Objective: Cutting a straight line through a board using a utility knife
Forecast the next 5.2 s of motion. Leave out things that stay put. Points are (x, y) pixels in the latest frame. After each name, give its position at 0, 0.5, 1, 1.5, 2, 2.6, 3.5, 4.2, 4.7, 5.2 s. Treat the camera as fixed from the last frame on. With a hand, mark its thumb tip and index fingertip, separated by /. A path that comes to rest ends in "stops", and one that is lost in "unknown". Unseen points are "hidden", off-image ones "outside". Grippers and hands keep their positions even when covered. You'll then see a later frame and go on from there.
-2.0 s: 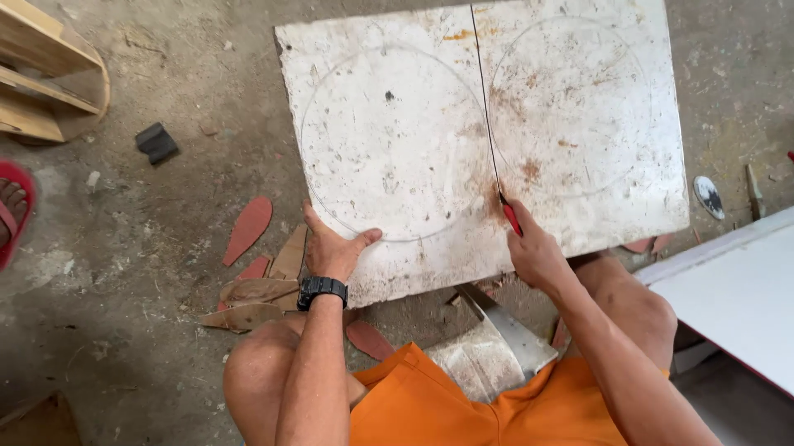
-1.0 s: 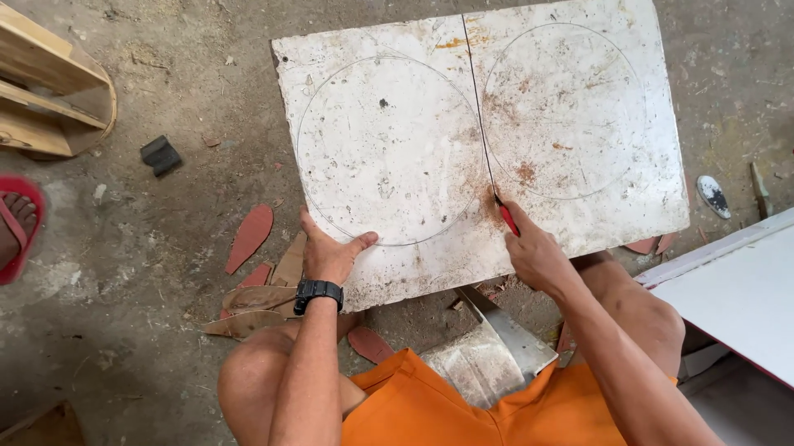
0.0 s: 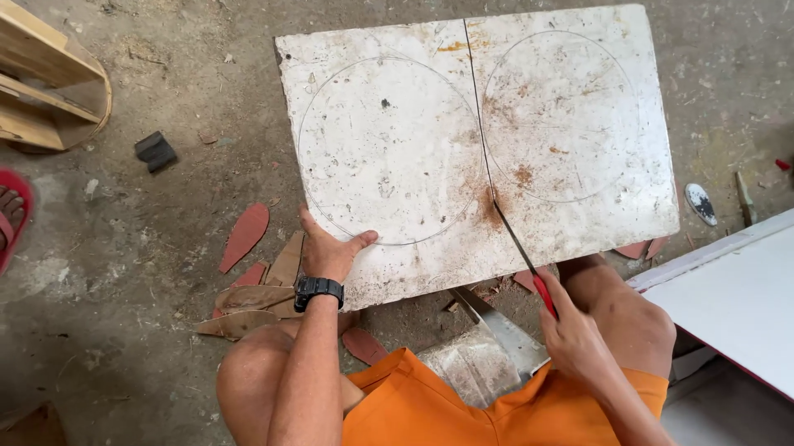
red and black handled saw knife: (541, 287) (517, 242) (497, 216) (537, 283) (515, 244) (500, 218) (521, 254) (510, 234) (497, 213) (542, 293)
right hand: (543, 309)/(537, 271) (508, 265)/(503, 226) (493, 233)/(491, 204) (536, 306)/(532, 264) (511, 265)/(509, 226) (499, 238)/(495, 204) (517, 274)/(518, 238) (500, 258)/(500, 219) (494, 235)/(490, 201) (544, 317)/(540, 277)

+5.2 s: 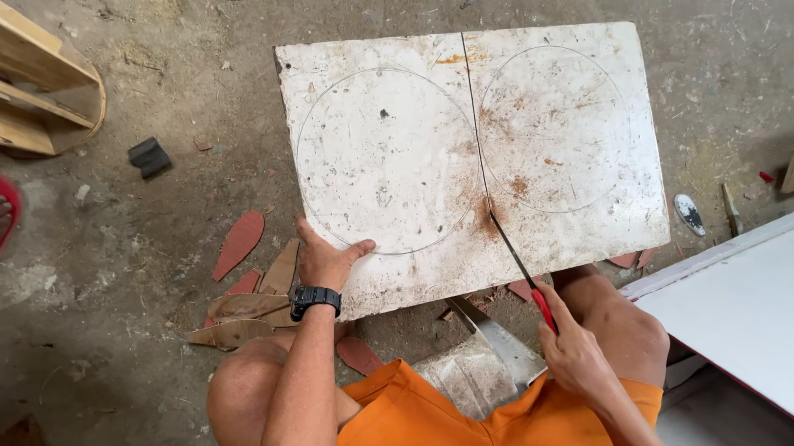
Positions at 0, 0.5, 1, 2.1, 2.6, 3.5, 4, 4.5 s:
red and black handled saw knife: (541, 301) (502, 230) (499, 224) (499, 226) (547, 301) (549, 307) (507, 240) (500, 233)
left hand: (372, 242)/(294, 215) (372, 245)/(301, 216) (374, 243)/(300, 216) (373, 241)/(293, 215) (377, 241)/(295, 203) (446, 279)/(467, 236) (450, 277)/(473, 242) (451, 276)/(474, 241)
right hand: (544, 325)/(539, 285) (497, 253)/(491, 216) (499, 245)/(489, 214) (504, 243)/(497, 215) (553, 332)/(553, 290) (553, 334)/(548, 289) (508, 256)/(505, 224) (501, 253)/(498, 219)

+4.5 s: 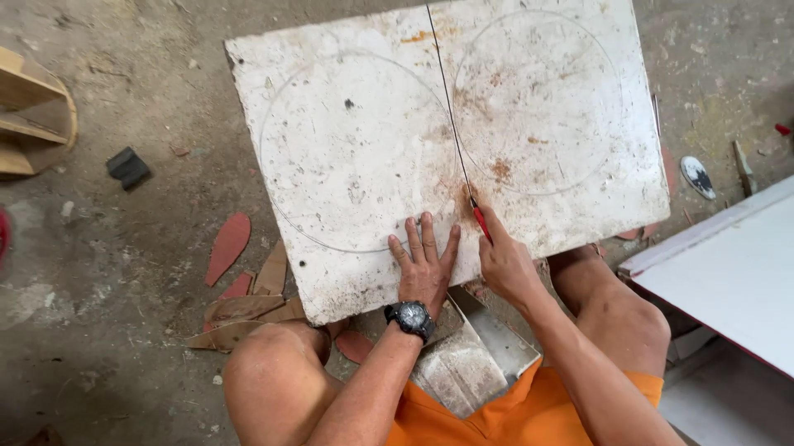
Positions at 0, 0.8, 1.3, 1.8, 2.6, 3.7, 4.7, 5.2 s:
red and black handled saw knife: (480, 218) (478, 215) (532, 302) (483, 221) (486, 220) (478, 212) stops
left hand: (438, 265)/(457, 227) (439, 265)/(457, 226) (422, 256)/(457, 223) (440, 262)/(458, 225) (443, 260)/(459, 225) (434, 261)/(455, 220) (329, 184)/(275, 167) (282, 178)/(283, 210)
right hand: (482, 239)/(478, 204) (485, 234)/(481, 200) (535, 332)/(534, 288) (485, 241)/(481, 205) (487, 240)/(482, 205) (484, 230)/(480, 197) (580, 210)/(583, 198) (679, 150)/(661, 174)

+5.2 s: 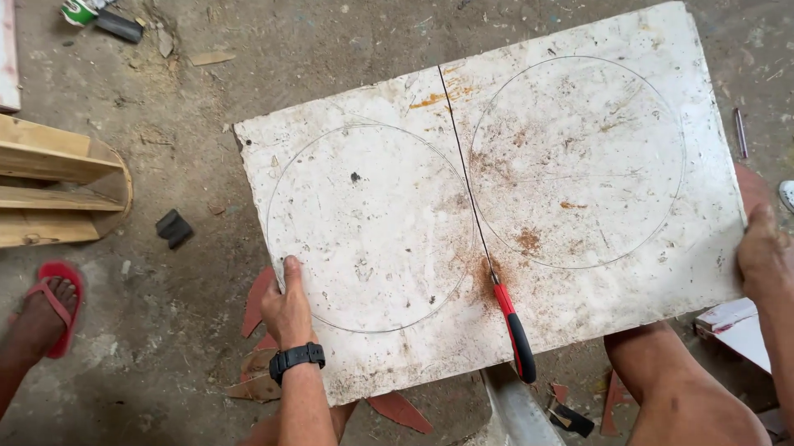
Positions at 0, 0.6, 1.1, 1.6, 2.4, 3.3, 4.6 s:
red and black handled saw knife: (502, 297) (502, 297) (502, 297) (502, 301) (521, 333) (497, 290) (498, 298)
white board with two drawn circles: (484, 202) (483, 203) (486, 200) (477, 223) stops
left hand: (287, 259)/(293, 286) (292, 258)/(282, 277) (291, 266)/(256, 271) (452, 264)/(435, 232) stops
right hand: (770, 206)/(745, 233) (744, 190)/(734, 210) (739, 228)/(766, 207) (496, 350)/(514, 305) (526, 366)/(518, 318) (502, 330)/(493, 282) (507, 341)/(501, 293)

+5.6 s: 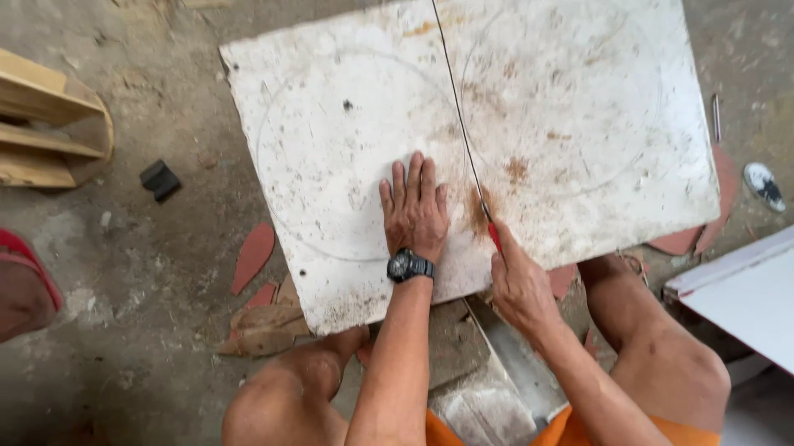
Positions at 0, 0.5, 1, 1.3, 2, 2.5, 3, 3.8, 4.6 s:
red and black handled saw knife: (494, 234) (548, 327) (518, 277) (528, 298) (528, 302) (539, 315) (491, 228) (497, 238) (514, 265)
right hand: (496, 256)/(495, 218) (548, 345)/(547, 299) (518, 292)/(515, 253) (530, 313)/(524, 273) (527, 315)/(524, 275) (539, 333)/(537, 289) (498, 250)/(491, 214) (503, 260)/(496, 223) (512, 280)/(508, 243)

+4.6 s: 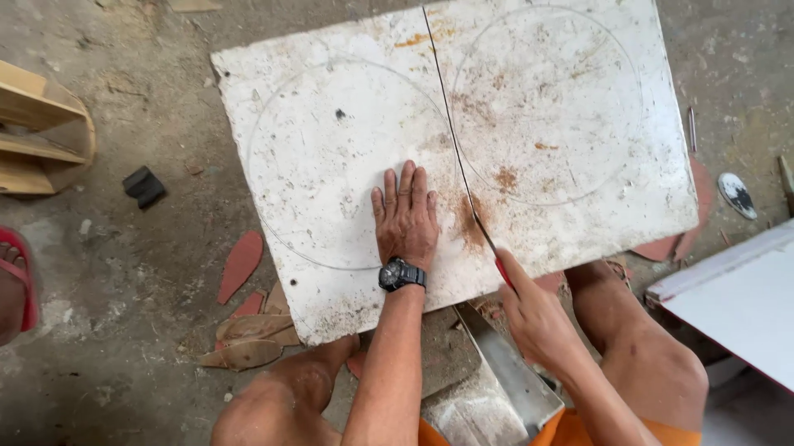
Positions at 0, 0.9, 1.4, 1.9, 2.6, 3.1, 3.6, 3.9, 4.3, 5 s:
red and black handled saw knife: (502, 269) (541, 341) (483, 244) (486, 241) (497, 261) (541, 345) (483, 243) (538, 339) (476, 231) (479, 234)
right hand: (502, 284)/(497, 247) (535, 358)/(529, 307) (481, 262)/(475, 222) (490, 258)/(488, 224) (495, 276)/(486, 240) (535, 358)/(529, 304) (487, 265)/(481, 226) (541, 361)/(536, 314) (484, 255)/(478, 218) (506, 312)/(503, 271)

